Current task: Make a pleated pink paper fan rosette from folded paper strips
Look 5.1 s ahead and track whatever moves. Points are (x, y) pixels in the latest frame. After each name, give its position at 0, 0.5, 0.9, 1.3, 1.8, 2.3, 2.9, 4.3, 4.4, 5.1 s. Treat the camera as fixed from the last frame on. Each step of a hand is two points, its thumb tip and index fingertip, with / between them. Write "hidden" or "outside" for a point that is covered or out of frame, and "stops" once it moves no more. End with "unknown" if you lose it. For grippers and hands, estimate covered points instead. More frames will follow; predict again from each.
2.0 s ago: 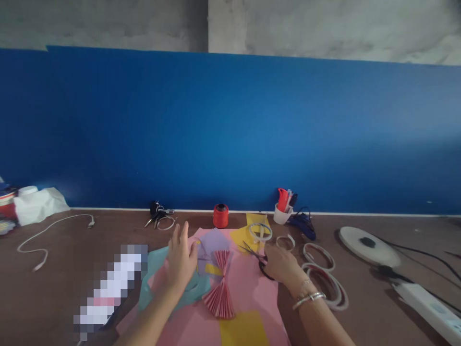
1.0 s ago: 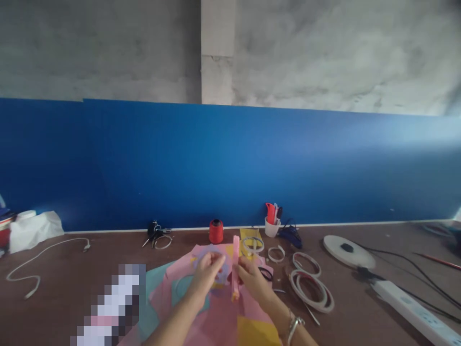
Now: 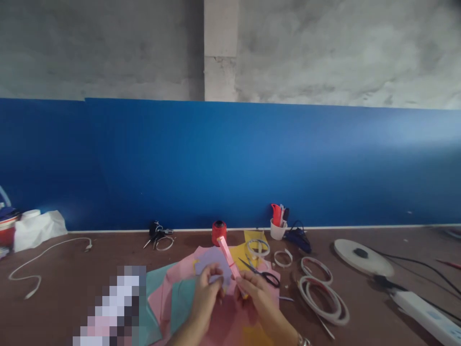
pleated pink paper fan: (233, 268) (226, 281) (230, 278) (227, 277) (227, 282) (229, 276) (228, 278) (241, 278) (239, 281) (238, 275)
left hand: (224, 269)/(221, 269) (229, 273)/(223, 289) (231, 275)/(228, 290) (228, 273)/(224, 289) (228, 271)/(220, 288) (230, 272)/(225, 291) (228, 272)/(222, 288) (226, 274)/(222, 275) (220, 268)/(217, 262) (227, 279)/(231, 278)
right hand: (236, 277)/(235, 284) (229, 283)/(233, 297) (232, 279)/(235, 293) (230, 280)/(233, 294) (231, 283)/(234, 296) (232, 280)/(235, 292) (228, 284)/(235, 295) (241, 277)/(244, 286) (239, 282)/(244, 292) (240, 275)/(237, 280)

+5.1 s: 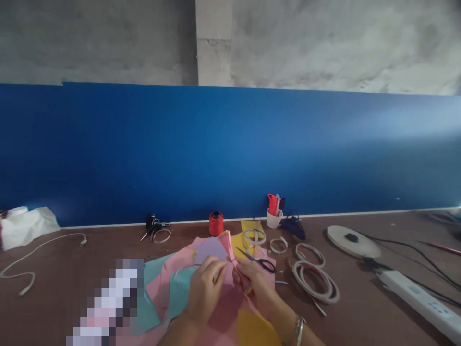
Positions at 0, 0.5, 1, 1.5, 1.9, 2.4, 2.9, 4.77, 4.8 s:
pleated pink paper fan: (235, 263) (230, 267) (230, 267) (236, 262) (226, 268) (226, 268) (229, 267) stops
left hand: (224, 268)/(229, 266) (225, 269)/(230, 269) (224, 270)/(229, 268) (216, 263)/(218, 266) (225, 270)/(230, 270) (224, 267)/(228, 273) (225, 267)/(229, 271) (232, 269)/(234, 266) (234, 270)/(235, 263)
right hand: (237, 264)/(235, 268) (229, 272)/(234, 283) (229, 270)/(235, 283) (232, 264)/(231, 280) (232, 273)/(229, 282) (231, 273)/(227, 282) (230, 265)/(224, 274) unknown

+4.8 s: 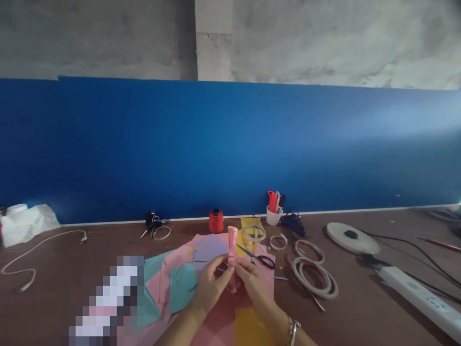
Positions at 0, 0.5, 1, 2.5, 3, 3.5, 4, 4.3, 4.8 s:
left hand: (233, 266)/(234, 259) (234, 264)/(231, 281) (230, 267)/(229, 282) (234, 269)/(232, 279) (234, 265)/(233, 272) (227, 261)/(225, 265) (226, 265)/(228, 270) (223, 265)/(226, 272) (226, 267)/(227, 274)
right hand: (230, 261)/(230, 273) (237, 259)/(239, 266) (236, 258)/(238, 265) (233, 265)/(237, 271) (235, 261)/(233, 262) (234, 261)/(233, 264) (228, 263)/(230, 276) (228, 265)/(231, 281) (229, 270)/(229, 283)

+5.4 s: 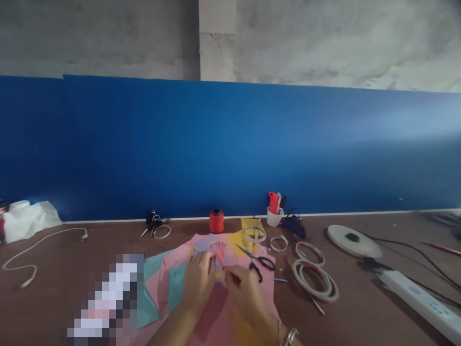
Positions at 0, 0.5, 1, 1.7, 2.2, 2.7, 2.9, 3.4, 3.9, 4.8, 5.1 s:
pleated pink paper fan: (223, 265) (229, 266) (229, 262) (229, 261) (231, 266) (231, 268) (231, 268) (230, 267) (230, 262) (228, 267) (217, 260)
left hand: (214, 260)/(217, 266) (226, 264)/(228, 271) (227, 265)/(230, 271) (233, 262)/(231, 279) (236, 265)/(239, 280) (230, 276)/(238, 280) (232, 270)/(236, 283) (234, 270)/(230, 280) (233, 263)/(232, 279) (229, 259)/(229, 268) (217, 250)/(217, 259)
right hand: (230, 271)/(230, 286) (230, 262)/(230, 275) (231, 264)/(230, 276) (234, 264)/(236, 269) (236, 265)/(234, 271) (235, 268)/(232, 274) (236, 266)/(233, 271) (234, 266)/(233, 271) (236, 264)/(233, 268) (238, 258)/(237, 265) (236, 278)/(230, 273)

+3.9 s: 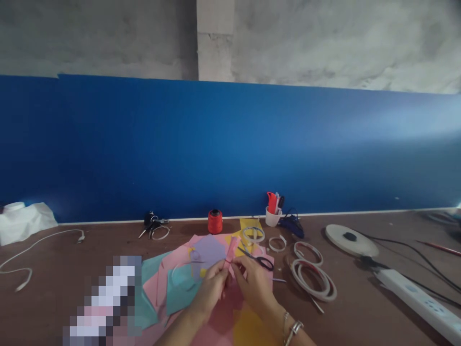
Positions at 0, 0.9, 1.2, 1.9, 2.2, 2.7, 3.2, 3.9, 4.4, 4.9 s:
pleated pink paper fan: (228, 262) (226, 268) (215, 261) (224, 282) (224, 285) (223, 287) (220, 277) (220, 267) stops
left hand: (231, 264)/(230, 280) (227, 260)/(227, 269) (215, 251)/(215, 260) (225, 273)/(218, 282) (225, 277)/(218, 286) (223, 279)/(217, 287) (221, 270)/(217, 276) (218, 257)/(217, 265) stops
right hand: (234, 265)/(231, 269) (236, 259)/(235, 266) (234, 279)/(228, 274) (243, 265)/(237, 268) (241, 264)/(233, 263) (240, 263)/(232, 264) (241, 261)/(234, 265) (242, 262)/(236, 265) (237, 271)/(235, 270) (239, 267)/(236, 264)

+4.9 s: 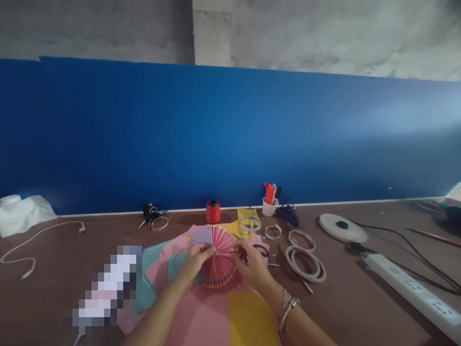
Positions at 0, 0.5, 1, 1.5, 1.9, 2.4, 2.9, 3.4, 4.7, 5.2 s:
pleated pink paper fan: (219, 255) (219, 255) (216, 248) (219, 250) (224, 262) (219, 266) (220, 266) (223, 265) (224, 268) (222, 263)
left hand: (218, 248)/(217, 254) (218, 247)/(216, 255) (214, 241)/(214, 246) (217, 244)/(217, 246) (226, 251)/(226, 249) (220, 245)/(219, 246) (224, 247)/(223, 247) (230, 249)/(227, 245) (231, 249)/(228, 251) (223, 245)/(223, 249)
right hand: (236, 254)/(233, 251) (238, 249)/(232, 252) (236, 251)/(229, 253) (238, 246)/(237, 243) (235, 245)/(237, 253) (229, 252)/(233, 261) (230, 251)/(229, 254) (232, 250)/(235, 257) stops

